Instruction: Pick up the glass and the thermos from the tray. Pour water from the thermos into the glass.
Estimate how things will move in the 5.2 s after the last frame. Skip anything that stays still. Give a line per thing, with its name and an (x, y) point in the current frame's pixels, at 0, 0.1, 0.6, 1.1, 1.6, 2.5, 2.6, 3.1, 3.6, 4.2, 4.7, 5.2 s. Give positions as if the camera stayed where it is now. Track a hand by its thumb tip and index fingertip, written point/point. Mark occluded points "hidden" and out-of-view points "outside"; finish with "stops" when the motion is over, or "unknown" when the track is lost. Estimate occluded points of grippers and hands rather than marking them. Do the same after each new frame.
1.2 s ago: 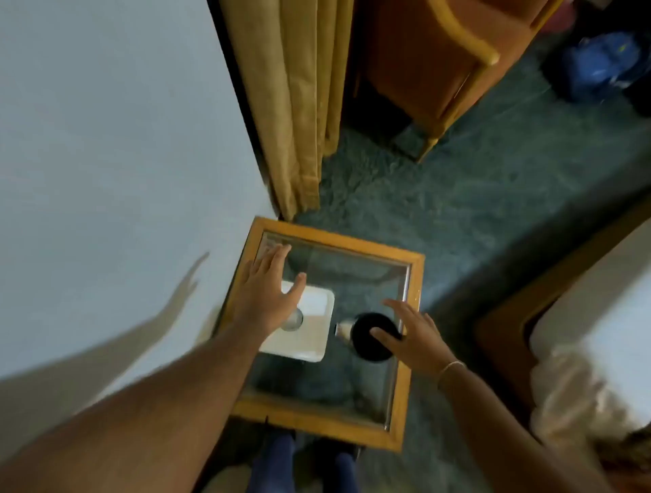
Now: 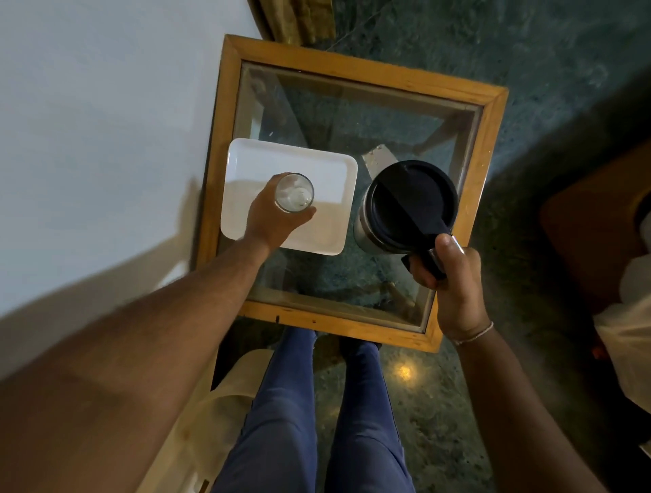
clear drinking glass: (293, 194) (297, 192) outside hidden hidden hidden hidden hidden hidden hidden hidden hidden
left hand: (316, 203)/(296, 179) (320, 201)/(299, 174) outside unknown

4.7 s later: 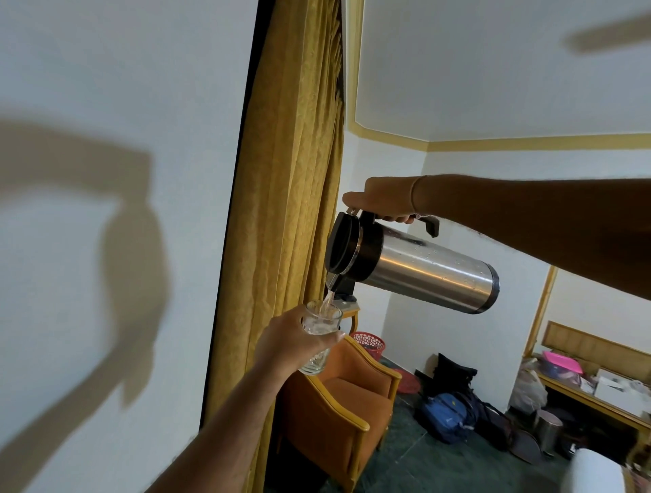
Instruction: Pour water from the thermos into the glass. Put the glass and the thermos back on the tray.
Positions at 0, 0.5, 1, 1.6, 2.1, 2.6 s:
clear drinking glass: (318, 335) (310, 343) (284, 446) outside outside outside
steel thermos with black lid: (412, 265) (389, 319) (353, 471) outside outside outside
left hand: (344, 332)/(323, 316) (340, 339)/(317, 324) (306, 455)/(282, 432) outside outside outside
right hand: (345, 201)/(374, 214) (367, 216)/(386, 267) (397, 410)/(384, 444) outside outside outside

